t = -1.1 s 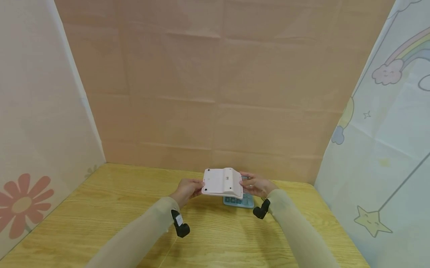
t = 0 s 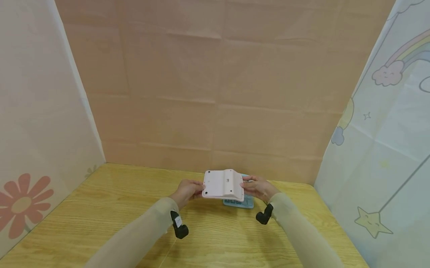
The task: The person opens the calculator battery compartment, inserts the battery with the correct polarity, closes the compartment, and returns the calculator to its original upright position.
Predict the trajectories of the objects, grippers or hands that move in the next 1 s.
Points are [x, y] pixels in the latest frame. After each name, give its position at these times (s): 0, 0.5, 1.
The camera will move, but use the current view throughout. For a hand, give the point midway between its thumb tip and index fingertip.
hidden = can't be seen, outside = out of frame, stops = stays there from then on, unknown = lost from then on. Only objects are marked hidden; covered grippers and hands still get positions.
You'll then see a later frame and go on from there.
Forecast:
pink calculator: [223, 185] [227, 195] [228, 211]
small pink battery cover: [230, 181] [233, 190] [235, 206]
left hand: [207, 189] [210, 199] [210, 214]
right hand: [246, 184] [249, 193] [251, 210]

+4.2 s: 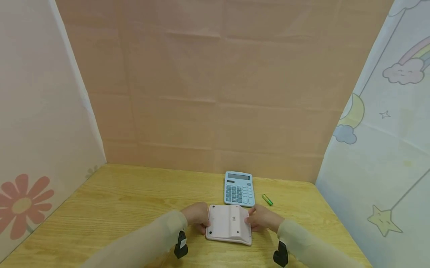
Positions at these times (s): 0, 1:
right hand: [251, 221] [240, 216]

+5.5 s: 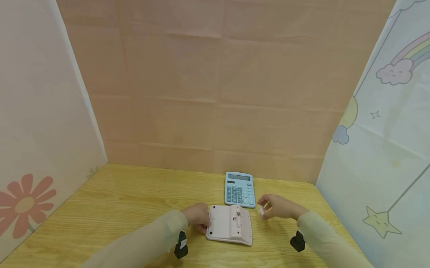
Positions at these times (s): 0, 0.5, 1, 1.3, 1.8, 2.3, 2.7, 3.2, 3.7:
right hand: [264, 215] [266, 218] [266, 220] [266, 220] [265, 217] [273, 195] [274, 191] [269, 201] [271, 201]

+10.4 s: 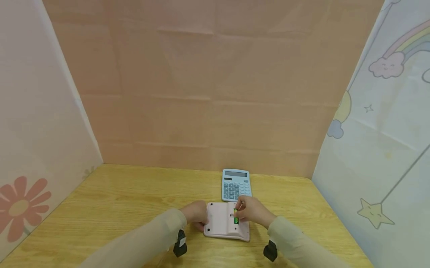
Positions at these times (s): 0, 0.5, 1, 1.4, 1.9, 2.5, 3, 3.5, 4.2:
right hand: [239, 216] [239, 215] [239, 215] [238, 215] [240, 217] [240, 216] [248, 205] [265, 203] [265, 216]

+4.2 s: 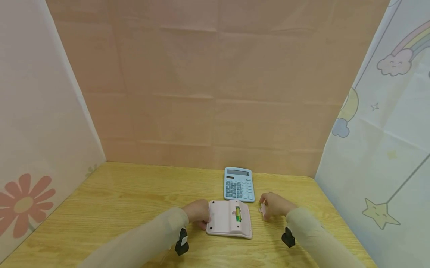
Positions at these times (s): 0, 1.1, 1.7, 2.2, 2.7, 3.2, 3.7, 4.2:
small pink battery cover: [263, 210] [240, 206] [238, 210] stops
right hand: [267, 215] [241, 211] [239, 216] [239, 217] [240, 217] [240, 217] [240, 214] [241, 214]

